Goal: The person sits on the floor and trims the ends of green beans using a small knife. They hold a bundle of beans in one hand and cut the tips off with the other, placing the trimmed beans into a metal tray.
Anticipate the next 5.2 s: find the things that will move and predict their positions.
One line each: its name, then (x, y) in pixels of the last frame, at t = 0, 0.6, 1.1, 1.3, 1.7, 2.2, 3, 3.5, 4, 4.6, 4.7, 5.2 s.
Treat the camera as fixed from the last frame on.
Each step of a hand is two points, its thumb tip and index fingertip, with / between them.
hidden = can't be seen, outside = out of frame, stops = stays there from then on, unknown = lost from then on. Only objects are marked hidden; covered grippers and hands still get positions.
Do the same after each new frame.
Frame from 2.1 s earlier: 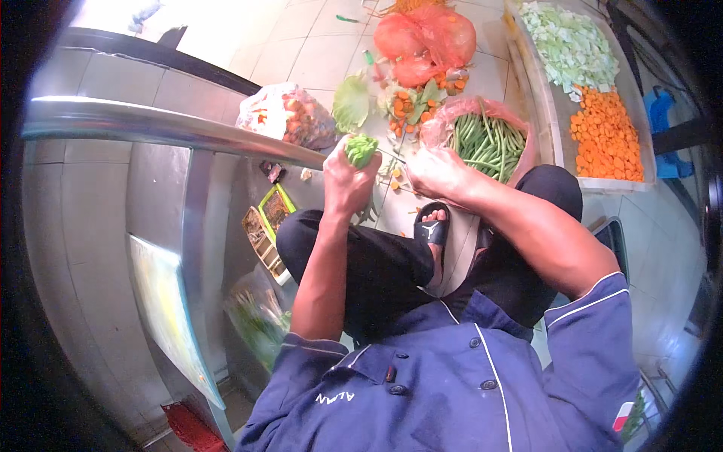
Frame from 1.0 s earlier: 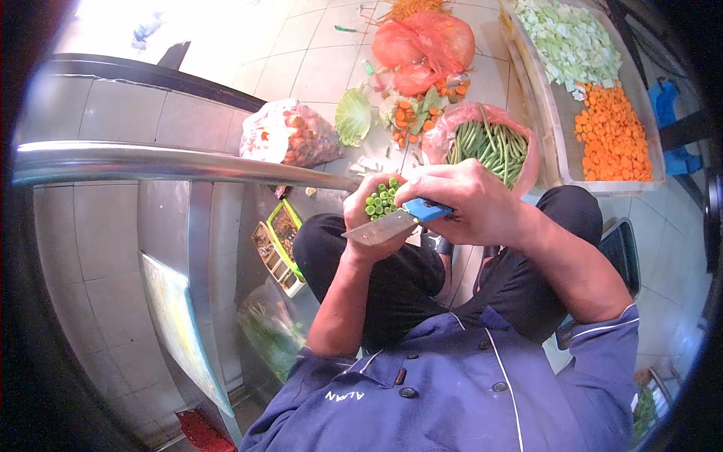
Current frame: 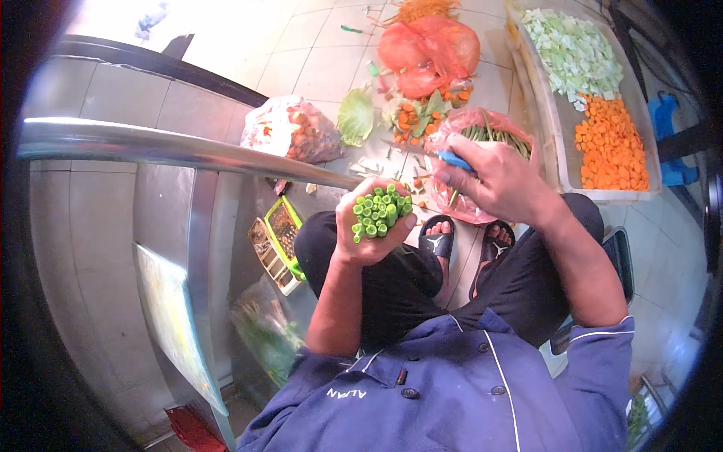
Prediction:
bundle of green beans: (381, 212) (384, 212) (395, 210) (400, 210) (402, 206) (397, 203) (404, 215) (425, 235) (434, 275) (459, 290) (461, 289) (467, 289)
small knife with blue handle: (443, 156) (424, 231) (417, 182) (409, 182) (421, 178) (404, 181) (408, 193) (440, 197) (433, 237) (459, 279) (461, 279) (478, 262)
left hand: (413, 216)/(402, 193) (422, 212)/(404, 183) (426, 215)/(413, 179) (432, 216)/(419, 188) (433, 215)/(420, 190) (430, 201)/(399, 152) (438, 207)/(390, 148) (463, 244)/(437, 189) (462, 277)/(453, 252) (482, 299)/(471, 267) (484, 297)/(473, 264) (487, 296)/(477, 273)
right hand: (439, 177)/(450, 159) (436, 223)/(411, 200) (428, 204)/(426, 180) (432, 202)/(430, 182) (440, 197)/(442, 180) (426, 203)/(422, 176) (438, 209)/(434, 186) (454, 228)/(447, 212) (453, 262)/(449, 249) (483, 289)/(479, 275) (487, 287)/(479, 273) (495, 274)/(492, 267)

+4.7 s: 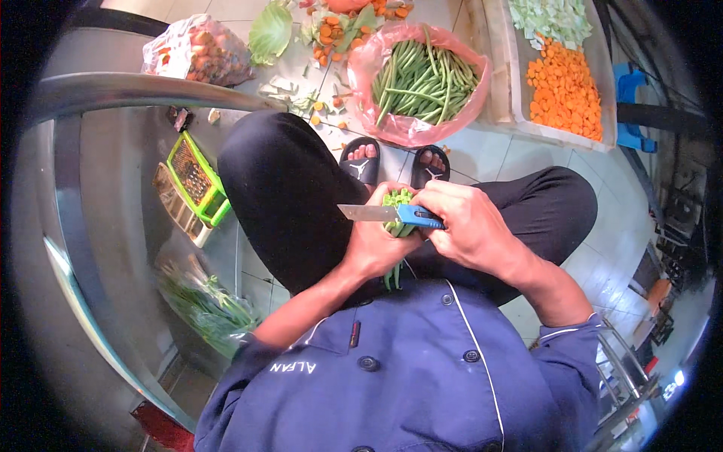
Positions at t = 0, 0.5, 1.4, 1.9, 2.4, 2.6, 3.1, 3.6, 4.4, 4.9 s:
bundle of green beans: (398, 225) (405, 224) (398, 232) (350, 229) (280, 269) (295, 271) (374, 256) (384, 239) (352, 235) (406, 267)
small knife with blue handle: (399, 214) (421, 192) (426, 207) (444, 132) (409, 205) (404, 200) (430, 147) (464, 207) (440, 249) (448, 254)
single green bean: hidden hidden hidden hidden (395, 222) (396, 226) (406, 172) (424, 215) (396, 216) hidden
left hand: (427, 234)/(411, 194) (429, 233)/(416, 205) (424, 230)/(419, 215) (377, 230)/(372, 196) (285, 312)/(281, 254) (334, 303)/(326, 255) (403, 266)/(393, 232) (410, 252)/(406, 221) (384, 243)/(372, 200) (414, 289)/(427, 236)
right hand: (432, 223)/(422, 206) (443, 208)/(439, 199) (434, 217)/(438, 196) (427, 153)/(434, 158) (397, 202)/(402, 213) (393, 204)/(404, 207) (418, 158)/(423, 148) (430, 231)/(432, 222) (432, 260)/(421, 243) (441, 261)/(410, 243)

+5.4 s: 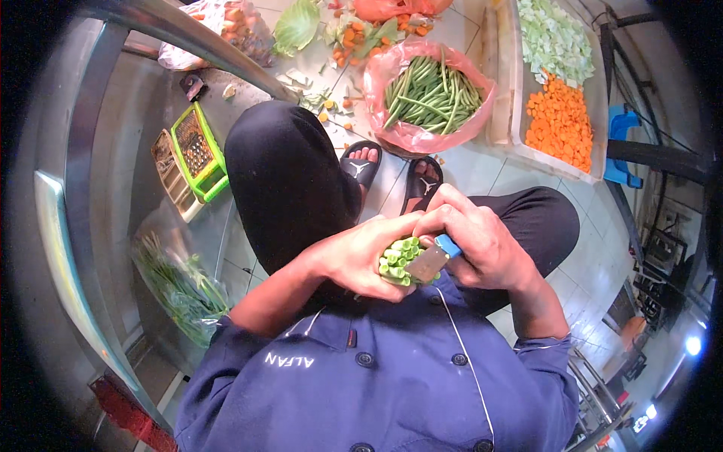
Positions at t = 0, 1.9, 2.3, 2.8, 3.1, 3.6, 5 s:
bundle of green beans: (402, 261) (382, 218) (354, 201) (391, 239) (407, 256) (421, 263) (397, 279)
small knife with blue handle: (441, 251) (457, 227) (441, 222) (434, 243) (442, 216) hidden (397, 239)
left hand: (401, 295)/(446, 230) (411, 241)/(411, 211) (371, 190)/(374, 164) (415, 271)/(426, 258) (402, 306)/(422, 305) (401, 327)/(450, 267) (424, 279)/(427, 263)
right hand: (442, 253)/(429, 228) (438, 251)/(421, 175) (414, 224)/(411, 190) (444, 220)/(400, 221) (433, 221)/(394, 217) (427, 245)/(405, 203) (415, 245)/(394, 216)

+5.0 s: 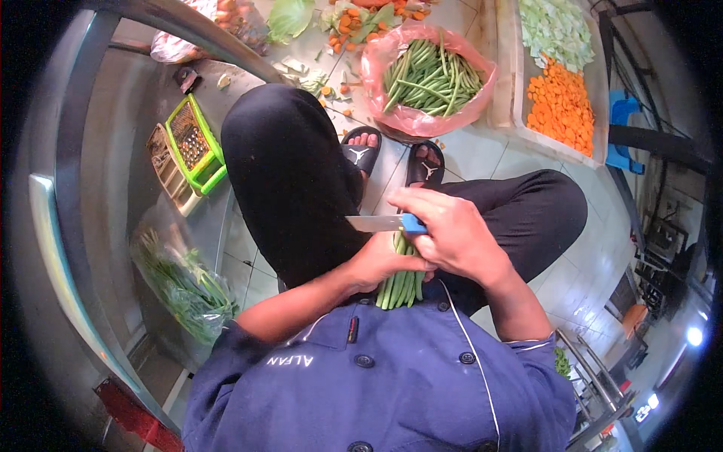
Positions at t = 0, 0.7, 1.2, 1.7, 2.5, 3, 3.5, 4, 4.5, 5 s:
bundle of green beans: (402, 266) (409, 256) (405, 247) (406, 248) (404, 246) (407, 245) (409, 242) (406, 240) stops
small knife with blue handle: (401, 224) (459, 222) (460, 226) (449, 228) (445, 225) (450, 220) (456, 213) (449, 216) (447, 220) (447, 214)
left hand: (430, 265)/(432, 248) (419, 262)/(440, 234) (415, 245)/(425, 225) (413, 244)/(419, 223) (404, 246)/(416, 222) (414, 247)/(417, 215) (414, 242)/(418, 206) (411, 232)/(411, 210) (405, 214)/(403, 200) (409, 221)/(411, 198)
right hand: (420, 229)/(397, 200) (437, 221)/(428, 193) (428, 240)/(432, 221) (422, 240)/(429, 232) (416, 235)/(423, 227) (422, 231)/(423, 221) (425, 224)/(423, 214) (419, 226)/(420, 213) (423, 227)/(426, 221) (416, 225)/(420, 216)

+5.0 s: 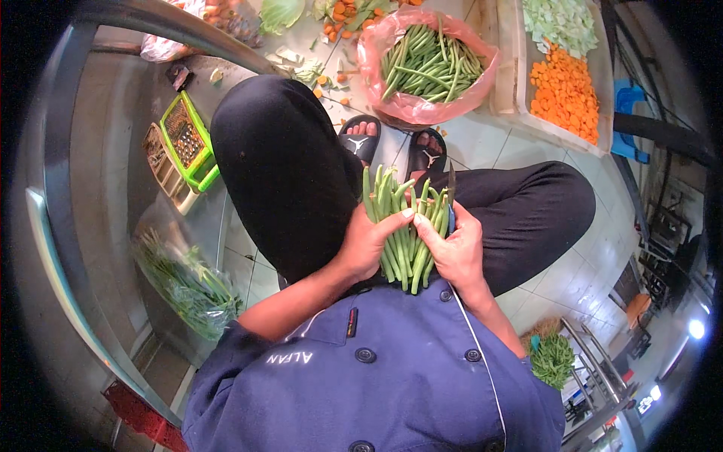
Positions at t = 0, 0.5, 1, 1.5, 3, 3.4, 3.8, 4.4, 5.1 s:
bundle of green beans: (406, 229) (404, 229) (407, 230) (408, 232) (410, 228) (409, 228) (409, 227) (412, 226) (420, 226)
small knife with blue handle: (451, 206) (447, 204) (458, 213) (460, 216) (440, 188) (438, 187) (437, 186) (451, 183) (435, 242)
left hand: (411, 213)/(413, 189) (413, 212)/(422, 193) (427, 244)/(426, 200) (432, 244)/(428, 203) (436, 242)/(420, 183) (434, 243)/(422, 185) (431, 241)/(419, 182) (433, 243)/(419, 185) (431, 253)/(432, 206)
right hand: (419, 217)/(422, 208) (420, 218)/(427, 196) (425, 227)/(433, 208) (432, 223)/(435, 218) (433, 201)/(437, 196) (422, 209)/(429, 201) (420, 209)/(428, 197) (425, 203)/(430, 193) (453, 248)/(440, 227)

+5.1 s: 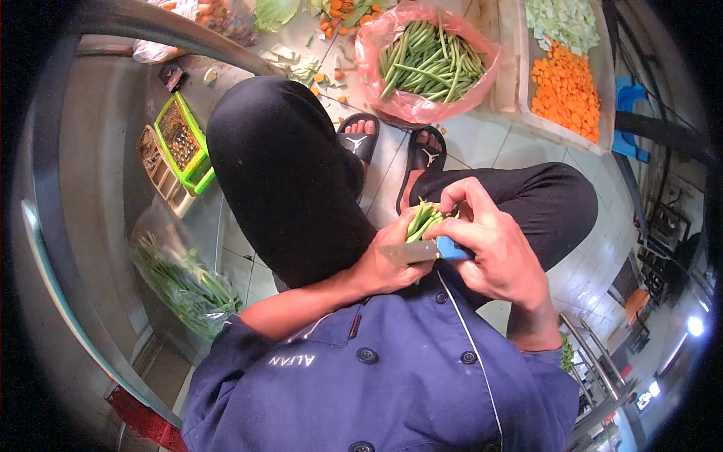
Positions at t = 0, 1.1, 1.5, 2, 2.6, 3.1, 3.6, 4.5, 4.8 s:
bundle of green beans: (420, 229) (408, 227) (398, 228) (403, 228) (402, 211) (407, 208) (404, 201) (392, 205) (393, 216)
small knife with blue handle: (436, 249) (460, 170) (466, 185) (453, 182) (432, 196) (416, 200) (418, 190) (440, 188) (440, 164)
left hand: (432, 256)/(433, 209) (426, 245)/(422, 208) (422, 238)/(421, 201) (428, 243)/(420, 188) (424, 212)/(418, 195) (425, 215)/(421, 200) (420, 210)/(407, 180) (413, 208)/(399, 188) (419, 222)/(402, 198)
right hand: (454, 254)/(442, 234) (427, 188)/(435, 156) (433, 196)/(440, 190) (419, 214)/(428, 213) (446, 214)/(451, 192) (435, 214)/(439, 199) (437, 205)/(446, 193) (453, 199)/(465, 189) (435, 185)/(440, 180)

